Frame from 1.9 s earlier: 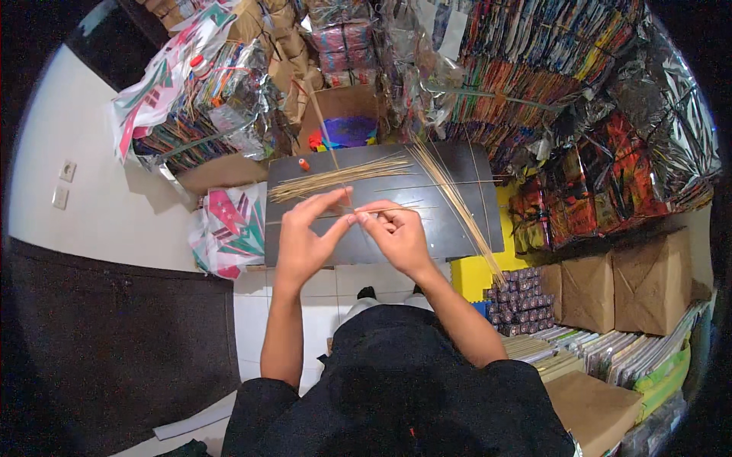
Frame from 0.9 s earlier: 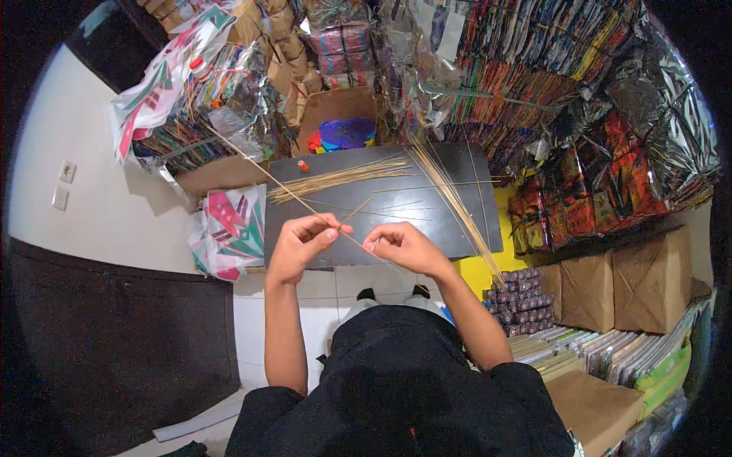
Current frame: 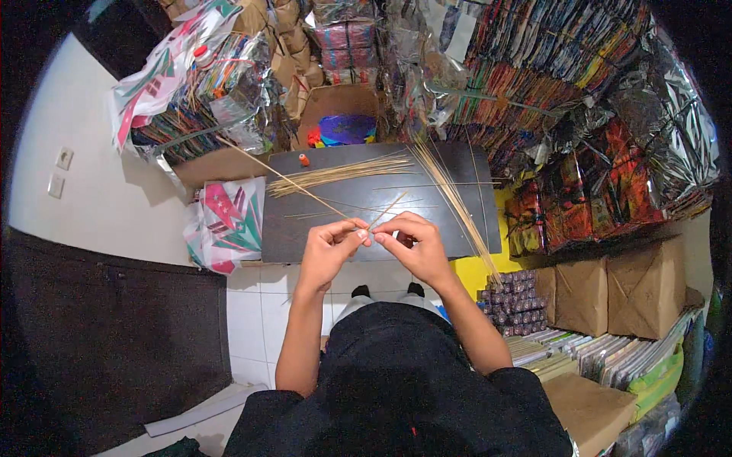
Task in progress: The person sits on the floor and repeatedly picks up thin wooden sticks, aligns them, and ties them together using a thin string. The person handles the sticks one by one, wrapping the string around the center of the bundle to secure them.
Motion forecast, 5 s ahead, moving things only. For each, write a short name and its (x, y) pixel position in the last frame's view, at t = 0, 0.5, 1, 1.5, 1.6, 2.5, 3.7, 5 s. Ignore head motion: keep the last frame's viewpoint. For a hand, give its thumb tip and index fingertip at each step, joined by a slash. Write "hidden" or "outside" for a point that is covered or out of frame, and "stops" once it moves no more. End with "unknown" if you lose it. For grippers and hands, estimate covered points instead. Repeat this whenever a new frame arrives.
crossed pair of thin wooden sticks: (367, 231) (344, 224) (377, 235) (381, 234) (381, 235) (378, 235) (374, 234) (380, 235)
left hand: (365, 233)/(367, 229) (343, 227)/(344, 221) (375, 239)/(377, 233) (380, 241)/(382, 236) (379, 242)/(381, 234) (381, 247)/(377, 247) (372, 243)/(375, 240) (379, 246)/(383, 244)
right hand: (380, 238)/(379, 231) (418, 233)/(418, 229) (389, 240)/(389, 234) (390, 243)/(387, 237) (389, 242)/(386, 238) (390, 240)/(386, 234) (391, 248)/(395, 240) (397, 242)/(398, 237)

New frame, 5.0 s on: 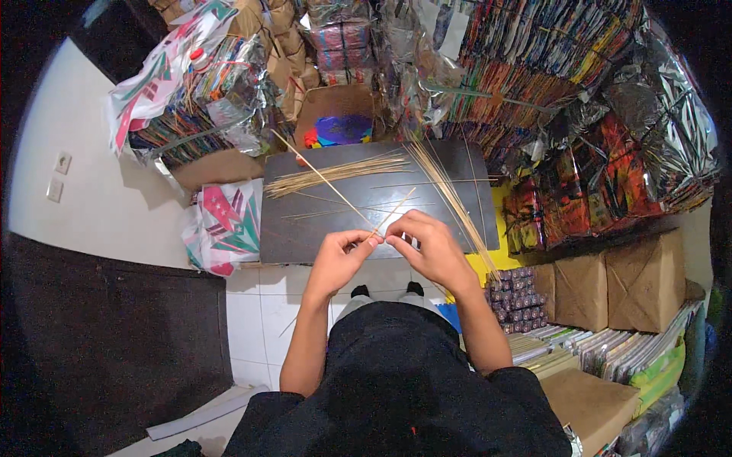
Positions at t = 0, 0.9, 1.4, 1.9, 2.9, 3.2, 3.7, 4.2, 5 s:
crossed pair of thin wooden sticks: (376, 232) (373, 230) (371, 231) (373, 232) (371, 238) (375, 239) (369, 238) (374, 236) (387, 250)
left hand: (376, 243)/(380, 241) (374, 240)/(371, 237) (375, 244)/(376, 241) (374, 235)/(381, 242) (368, 240)/(375, 251) (372, 239)/(379, 250) (365, 237)/(378, 243) (371, 238)/(380, 247) (388, 247)/(402, 235)
right hand: (393, 239)/(394, 233) (387, 237)/(382, 232) (385, 245)/(378, 231) (402, 221)/(397, 209) (457, 224)/(452, 208) (398, 260)/(387, 260) (417, 230)/(410, 232) (412, 243)/(411, 235) (408, 209)/(412, 202)

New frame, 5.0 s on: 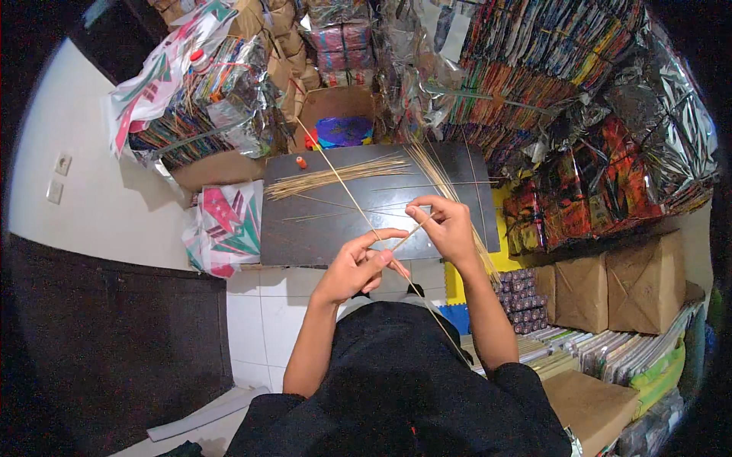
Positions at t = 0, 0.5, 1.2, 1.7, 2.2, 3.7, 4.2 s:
crossed pair of thin wooden sticks: (389, 254) (399, 259) (391, 252) (383, 248) (383, 239) (391, 239) (374, 226)
left hand: (390, 251)/(404, 239) (394, 256)/(410, 253) (389, 250)/(398, 222) (378, 249)/(384, 240) (381, 238)/(384, 241) (389, 238)/(390, 240) (373, 227)/(375, 221)
right hand: (409, 212)/(413, 206) (402, 211)/(404, 209) (399, 256)/(387, 238) (400, 248)/(395, 243) (436, 218)/(432, 215) (434, 211)/(416, 193) (433, 230)/(427, 238)

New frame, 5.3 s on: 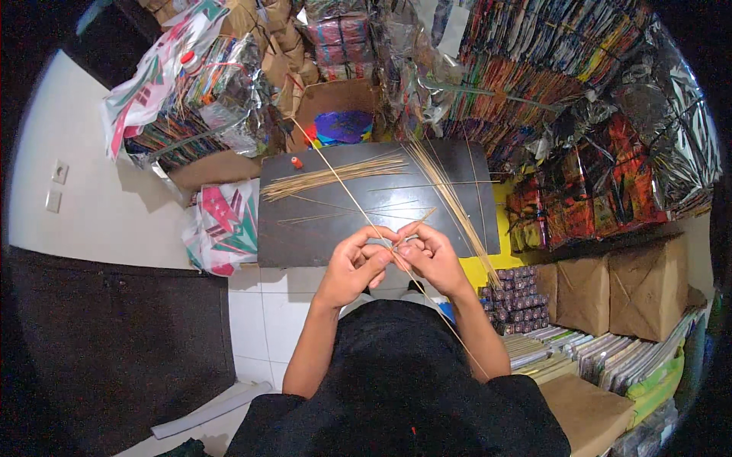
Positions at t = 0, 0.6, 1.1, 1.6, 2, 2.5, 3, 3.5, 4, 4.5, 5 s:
crossed pair of thin wooden sticks: (391, 248) (398, 240) (402, 222) (406, 222) (383, 208) (345, 202) (364, 224) (347, 237) (337, 248) (326, 252) (329, 251)
left hand: (389, 255)/(395, 238) (396, 241)/(395, 239) (405, 229)/(401, 225) (407, 228)/(402, 221) (386, 213)/(382, 212) (349, 207)/(347, 206) (368, 229)/(368, 226) (354, 243)/(355, 241) (343, 253)/(345, 250) (334, 256)/(336, 253) (336, 254)/(338, 251)
right hand: (401, 249)/(397, 240) (423, 252)/(429, 273) (410, 228)/(399, 223) (407, 229)/(415, 234) (410, 203)/(434, 214) (435, 193)/(430, 190) (446, 227)/(441, 217) (443, 230)/(445, 223) (443, 233)/(447, 224) (439, 236)/(448, 225) (444, 233)/(447, 232)

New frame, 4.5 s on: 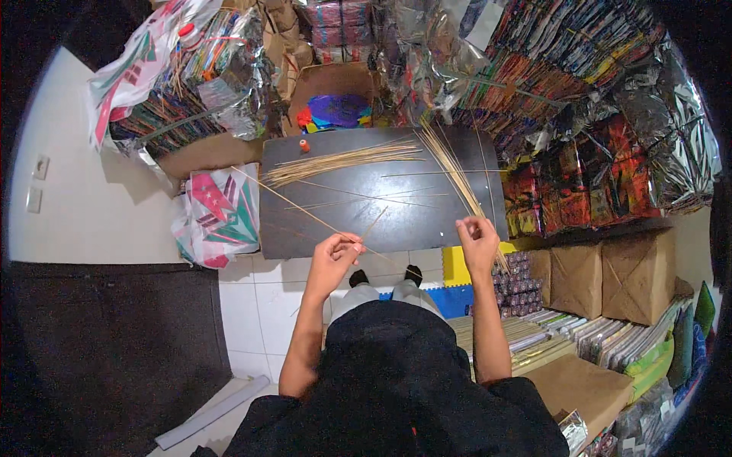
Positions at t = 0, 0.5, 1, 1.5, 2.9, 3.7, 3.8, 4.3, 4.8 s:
crossed pair of thin wooden sticks: (356, 242) (358, 241) (382, 229) (448, 198) (484, 175) stops
left hand: (359, 246)/(360, 243) (361, 243)/(361, 241) (386, 233)/(386, 230) (443, 207)/(440, 205) (378, 180)/(373, 176) (294, 172)/(294, 171) (292, 172)/(291, 170) (327, 158)/(325, 154) (320, 161)/(318, 158)
right hand: (460, 224)/(469, 213) (465, 221)/(466, 220) (454, 222)/(454, 211) (468, 223)/(461, 219) (487, 193)/(489, 192) (394, 145)/(392, 142) (393, 146)/(392, 143) (396, 138)/(394, 135) (426, 138)/(423, 132)

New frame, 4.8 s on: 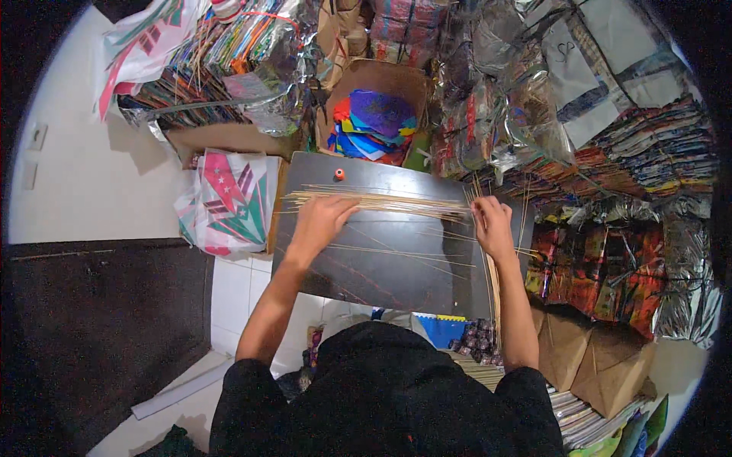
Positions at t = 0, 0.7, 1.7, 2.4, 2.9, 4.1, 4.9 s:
thin wooden stick: (395, 205) (421, 244) (441, 303) (416, 308) (408, 289) (476, 248) (515, 239)
thin wooden stick: (381, 244) (381, 244) (381, 244) (381, 244) (381, 244) (384, 247) (377, 295)
left hand: (356, 211)/(354, 204) (313, 249)/(314, 242) (336, 288)/(340, 288) (342, 297)/(341, 297) (358, 270)/(355, 260) (375, 244)/(381, 240) (382, 296)/(384, 283)
right hand: (477, 212)/(476, 205) (509, 272)/(509, 264) (525, 309)/(522, 305) (482, 320)/(477, 316) (464, 316)/(460, 314) (481, 311)/(480, 306) (481, 293)/(477, 285)

